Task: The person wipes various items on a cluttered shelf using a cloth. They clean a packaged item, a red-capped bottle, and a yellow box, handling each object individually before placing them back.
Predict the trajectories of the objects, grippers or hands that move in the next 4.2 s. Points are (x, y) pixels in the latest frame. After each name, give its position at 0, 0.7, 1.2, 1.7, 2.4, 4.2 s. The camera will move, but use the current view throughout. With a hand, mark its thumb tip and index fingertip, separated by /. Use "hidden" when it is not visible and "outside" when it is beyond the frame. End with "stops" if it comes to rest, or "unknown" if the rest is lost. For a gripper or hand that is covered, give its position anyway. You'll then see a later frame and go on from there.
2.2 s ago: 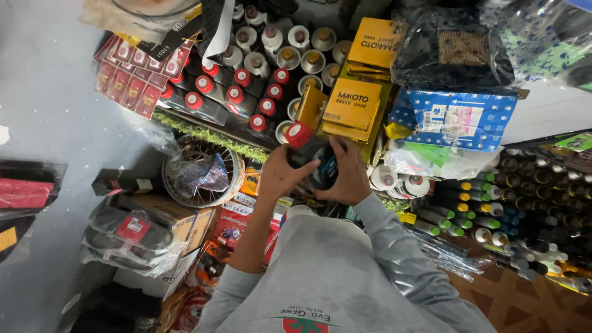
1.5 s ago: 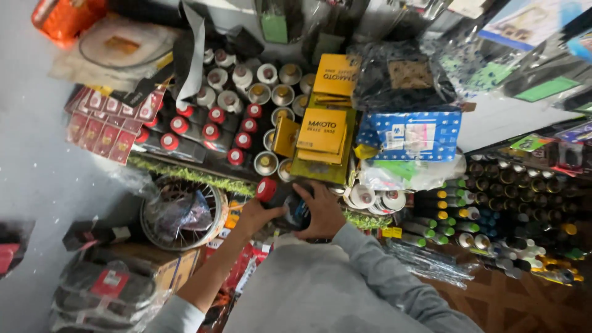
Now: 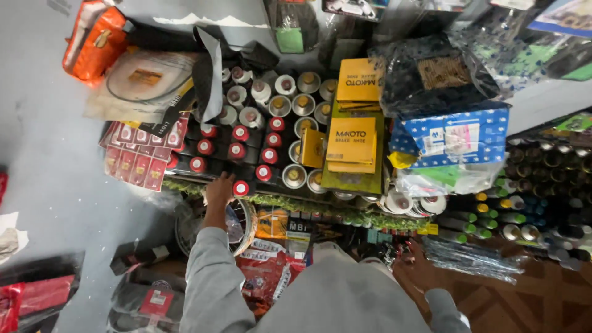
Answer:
black bottle with red cap: (240, 188) (235, 177) (231, 167) (230, 169) (227, 167) (230, 180)
left hand: (231, 189)/(233, 177) (222, 188)/(224, 167) (228, 175)/(222, 160) (235, 170)/(236, 174) (224, 151)/(223, 165) (299, 266)/(293, 275)
right hand: (399, 262)/(411, 238) (388, 262)/(401, 239) (389, 261)/(403, 240) (386, 262)/(399, 239) (385, 255)/(399, 236) (390, 246)/(399, 253)

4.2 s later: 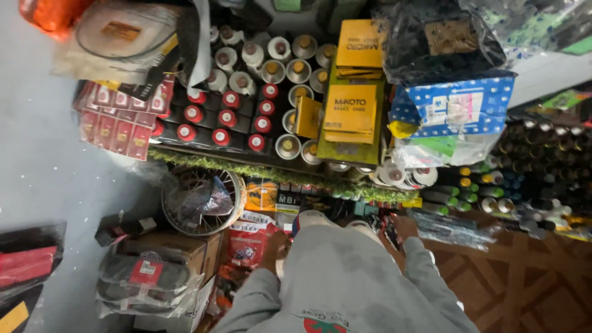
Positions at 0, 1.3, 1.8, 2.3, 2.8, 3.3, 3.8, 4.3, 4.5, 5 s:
grey-brown wiping cloth: hidden (383, 207) (378, 212) (375, 206) (343, 157) (376, 133) (344, 150) (365, 147) (356, 159) (330, 165)
yellow Makoto brake shoe box: (308, 117) (314, 115) (315, 111) (294, 107) (339, 140) (344, 153) (343, 176) (340, 172) (329, 174) (304, 165)
left hand: (299, 232)/(292, 240) (312, 129)/(295, 129) (309, 123)/(301, 119) (285, 125)/(279, 123) (325, 172)/(317, 153) (325, 175)/(317, 164) (332, 185)/(325, 166) (314, 175)/(309, 164) (311, 159)/(298, 141) (304, 149)/(321, 142)
right hand: (388, 213)/(396, 221) (389, 197)/(387, 195) (388, 204)/(382, 201) (369, 202)/(366, 195) (330, 187)/(333, 159) (374, 147)/(381, 129) (352, 148)/(357, 129) (380, 153)/(378, 132) (354, 177)/(356, 159) (334, 183)/(325, 174)

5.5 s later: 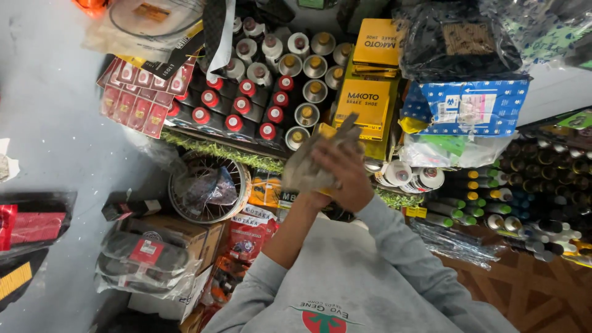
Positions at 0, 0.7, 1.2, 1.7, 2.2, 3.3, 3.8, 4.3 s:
grey-brown wiping cloth: (313, 163) (329, 166) (332, 171) (331, 178) (346, 170) (351, 158) (366, 172) (365, 171)
yellow Makoto brake shoe box: (322, 162) (326, 177) (339, 197) (342, 203) (329, 185) (339, 198) (323, 173) (335, 187)
left hand: (292, 141)/(329, 134) (301, 156)/(328, 144) (326, 181)/(335, 164) (327, 179)/(333, 161) (314, 167)/(329, 165) (336, 196)/(333, 182) (316, 177)/(309, 164) (332, 190)/(331, 175)
right hand: (326, 173)/(313, 149) (345, 178)/(335, 148) (351, 183)/(338, 155) (346, 189)/(336, 164) (347, 188)/(361, 164) (339, 177)/(345, 157) (366, 175)/(371, 163) (364, 173)/(366, 161)

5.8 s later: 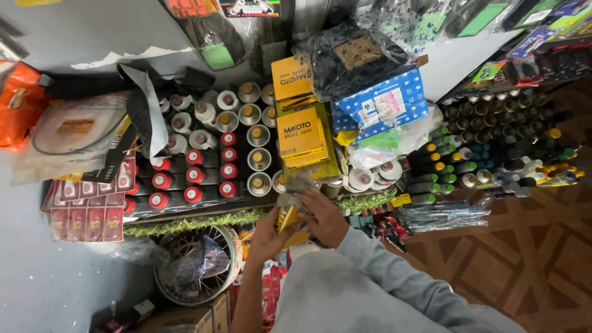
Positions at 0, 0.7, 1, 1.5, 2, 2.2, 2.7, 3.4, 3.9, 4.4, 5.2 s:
grey-brown wiping cloth: (296, 191) (316, 222) (329, 219) (355, 226) (364, 224) (367, 224) (366, 222) (362, 221) (367, 217) (337, 175) (327, 168)
yellow Makoto brake shoe box: (292, 225) (279, 210) (295, 215) (320, 209) (332, 203) (336, 202) (336, 202) (333, 198) (333, 196) (308, 152) (296, 151)
stack of yellow Makoto boxes: (301, 136) (301, 136) (301, 136) (301, 136) (309, 140) (309, 142) (309, 143) (311, 138) (303, 149) (297, 170) (298, 178)
left hand: (295, 229)/(287, 210) (277, 219)/(268, 214) (285, 218)/(276, 208) (292, 198)/(285, 195) (303, 145)/(286, 149) (306, 141)/(289, 147) (303, 138)/(290, 152) (305, 128)/(295, 143) (292, 152)/(283, 154) (285, 163)/(283, 163) (275, 150)/(283, 161)
right hand: (298, 214)/(296, 195) (312, 213)/(313, 199) (316, 214)/(317, 204) (336, 219)/(342, 212) (349, 215)/(355, 214) (349, 214)/(358, 211) (351, 213)/(359, 210) (346, 209)/(355, 207) (352, 205)/(359, 199) (327, 167)/(339, 159) (315, 159)/(326, 151)

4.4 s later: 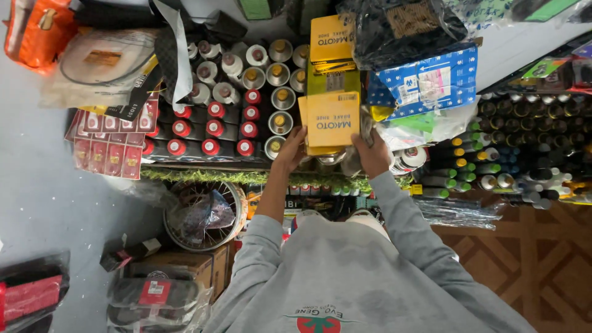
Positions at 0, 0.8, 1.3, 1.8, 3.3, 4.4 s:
grey-brown wiping cloth: (359, 148) (350, 138) (348, 142) (324, 148) (369, 183) (371, 182)
yellow Makoto brake shoe box: (333, 118) (320, 115) (318, 121) (288, 143) (269, 123) (251, 100)
stack of yellow Makoto boxes: (319, 134) (319, 141) (319, 146) (298, 165) (266, 142) (256, 121)
left hand: (307, 125)/(305, 126) (299, 109)/(305, 124) (304, 125)/(306, 128) (273, 153)/(282, 149) (255, 120)/(248, 111) (237, 100)/(233, 96)
right hand: (350, 137)/(364, 132) (339, 127)/(352, 120) (337, 132)/(349, 126) (316, 149)/(326, 142) (368, 178)/(378, 167) (368, 177)/(383, 170)

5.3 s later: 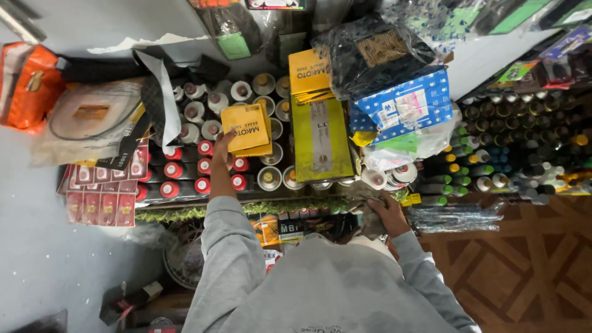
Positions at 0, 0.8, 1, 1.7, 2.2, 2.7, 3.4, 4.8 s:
grey-brown wiping cloth: (365, 205) (368, 199) (369, 204) (371, 206) (368, 208) (370, 206) (359, 206) (280, 159)
yellow Makoto brake shoe box: (245, 127) (246, 119) (247, 118) (252, 115) (251, 119) (248, 123) (243, 131) (243, 121)
stack of yellow Makoto boxes: (253, 146) (255, 138) (256, 138) (264, 135) (263, 137) (264, 135) (251, 143) (252, 137)
left hand: (235, 125)/(226, 127) (239, 118)/(230, 120) (240, 119)/(228, 121) (275, 119)/(243, 102) (278, 115)/(259, 94) (274, 108)/(260, 100) (273, 127)/(254, 104) (248, 120)/(234, 119)
right hand: (364, 202)/(375, 191) (366, 196)/(377, 188) (368, 199)/(377, 190) (372, 201)/(380, 192) (372, 203)/(377, 192) (368, 201)/(379, 192) (360, 200)/(364, 193) (275, 146)/(281, 133)

